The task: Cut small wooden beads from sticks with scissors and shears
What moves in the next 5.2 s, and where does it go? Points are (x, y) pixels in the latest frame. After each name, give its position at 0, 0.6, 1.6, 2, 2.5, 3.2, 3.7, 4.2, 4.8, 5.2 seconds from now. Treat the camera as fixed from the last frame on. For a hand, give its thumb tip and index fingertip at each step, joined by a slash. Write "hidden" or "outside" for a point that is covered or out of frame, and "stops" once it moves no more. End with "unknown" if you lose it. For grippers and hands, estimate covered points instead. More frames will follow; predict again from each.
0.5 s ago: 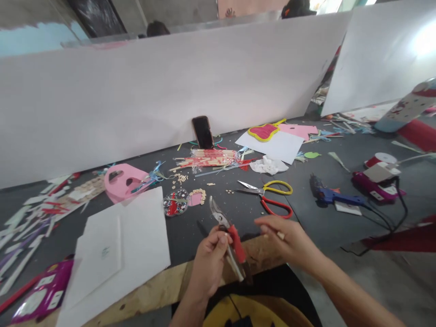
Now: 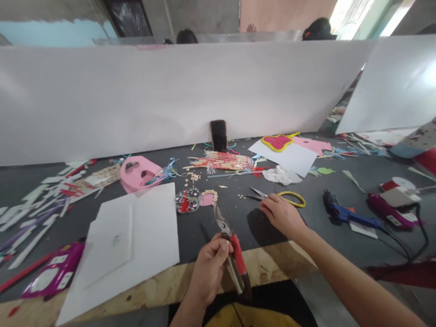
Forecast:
red-handled pruning shears: (230, 243) (235, 235) (261, 230) (258, 235) (264, 230) (247, 241) (252, 231) (263, 244) (261, 253) (261, 254)
short wooden stick piece: hidden hidden hidden hidden hidden hidden (247, 255) (236, 227) (234, 224) (232, 224)
right hand: (260, 207)/(261, 208) (245, 240)/(248, 240) (267, 247)/(268, 256) (264, 257)/(262, 260) (268, 244)/(261, 239) (259, 262)/(252, 236) (259, 249)/(254, 245) (272, 265)/(263, 254) (272, 272)/(265, 271) (276, 274)/(267, 269)

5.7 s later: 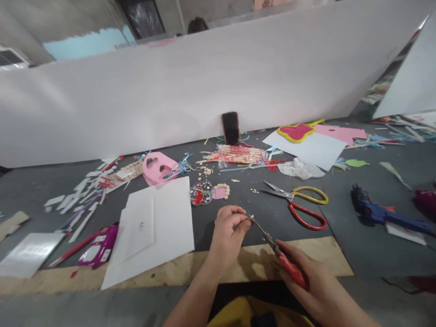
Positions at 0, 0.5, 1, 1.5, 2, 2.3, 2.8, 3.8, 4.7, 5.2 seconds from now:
red-handled pruning shears: (278, 252) (281, 255) (281, 252) (281, 255) (282, 252) (281, 250) (282, 250) (281, 247) (272, 244) (272, 246)
short wooden stick piece: (250, 217) (254, 217) (255, 217) (254, 216) (255, 216) (254, 214) (256, 214) (257, 212) (248, 212) (247, 213)
left hand: (247, 219)/(252, 222) (249, 220)/(251, 221) (248, 220)/(253, 221) (248, 219)/(253, 221) (249, 218)/(254, 220) (249, 217)/(254, 218) (250, 217)/(255, 217) (256, 220)/(255, 217) (242, 215)/(246, 216) (243, 213)/(247, 215)
right hand: (283, 269)/(272, 242) (282, 275)/(273, 246) (291, 284)/(276, 242) (289, 285)/(274, 240) (291, 282)/(274, 239) (290, 277)/(274, 238) (287, 276)/(275, 240) (277, 257)/(284, 272) (275, 257)/(269, 239) (275, 259)/(269, 236)

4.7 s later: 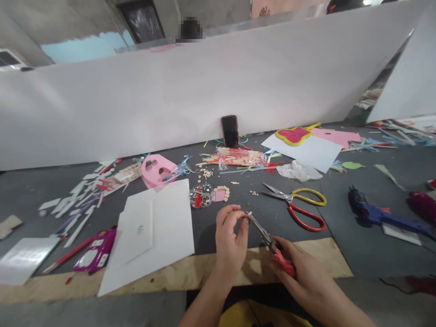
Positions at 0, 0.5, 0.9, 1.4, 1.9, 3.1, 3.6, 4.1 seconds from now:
red-handled pruning shears: (272, 246) (272, 248) (275, 246) (275, 248) (276, 249) (276, 229) (274, 235) (285, 232)
short wooden stick piece: (249, 214) (248, 215) (249, 214) (251, 216) (252, 216) (253, 200) (251, 206) (261, 197)
left hand: (243, 217)/(247, 218) (244, 215)/(247, 218) (246, 217)/(249, 219) (246, 216)/(249, 219) (248, 215)/(251, 218) (250, 203)/(251, 207) (249, 209)/(251, 211) (261, 217)/(254, 211)
right hand: (276, 259)/(270, 241) (275, 261)/(270, 238) (283, 257)/(274, 241) (281, 259)/(273, 235) (280, 261)/(272, 239) (283, 239)/(281, 231) (279, 246)/(273, 224) (285, 245)/(278, 249)

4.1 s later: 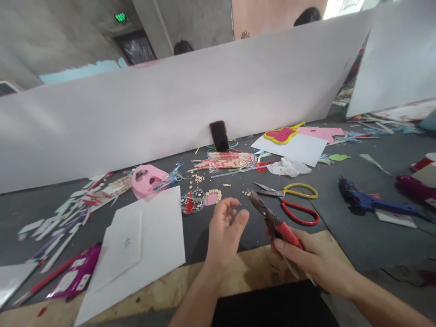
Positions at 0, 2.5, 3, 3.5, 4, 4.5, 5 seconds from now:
red-handled pruning shears: (276, 225) (271, 222) (268, 223) (266, 221) (269, 214) (267, 234) (263, 242)
short wooden stick piece: (249, 193) hidden (242, 208) (244, 208) (242, 194) (236, 207) (236, 212)
left hand: (249, 211)/(243, 207) (290, 216)/(286, 221) (289, 223)/(284, 223) (283, 216)/(279, 220) (250, 216)/(247, 210) (233, 213)/(234, 212) (229, 215)/(234, 215)

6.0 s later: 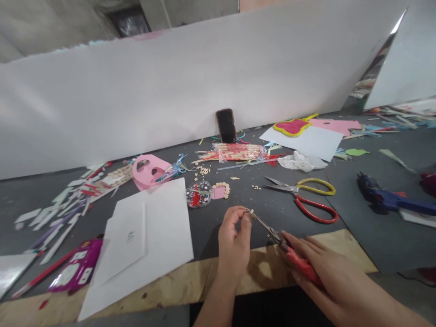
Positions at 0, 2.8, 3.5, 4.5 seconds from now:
red-handled pruning shears: (283, 244) (295, 221) (281, 241) (272, 222)
short wooden stick piece: (251, 212) (260, 202) (248, 207) hidden
left hand: (247, 212)/(252, 215) (304, 225)/(306, 224) (245, 209)/(248, 213) (273, 229)/(272, 220)
right hand: (297, 263)/(279, 234) (305, 243)/(308, 249) (290, 257)/(278, 233) (275, 234)/(277, 249)

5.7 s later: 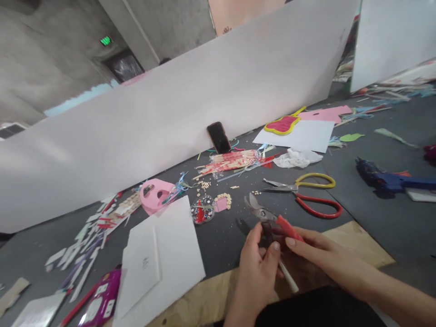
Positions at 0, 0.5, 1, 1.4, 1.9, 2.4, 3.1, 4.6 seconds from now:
red-handled pruning shears: (271, 227) (325, 235) (339, 242) (331, 234) (295, 242) (286, 250) (285, 252) (291, 246)
short wooden stick piece: hidden hidden hidden (256, 182) (248, 213) (244, 219) (244, 222) (250, 220)
left hand: (280, 240)/(270, 221) (260, 181)/(267, 178) (261, 182)/(265, 184) (256, 183)/(255, 185) (251, 216)/(245, 214) (246, 223)/(239, 220) (246, 226)/(237, 215) (249, 223)/(254, 227)
right hand: (285, 237)/(275, 236) (351, 251)/(319, 242) (373, 258)/(339, 255) (361, 254)/(326, 242) (317, 265)/(296, 239) (306, 270)/(283, 242) (306, 271)/(282, 244) (308, 257)/(291, 233)

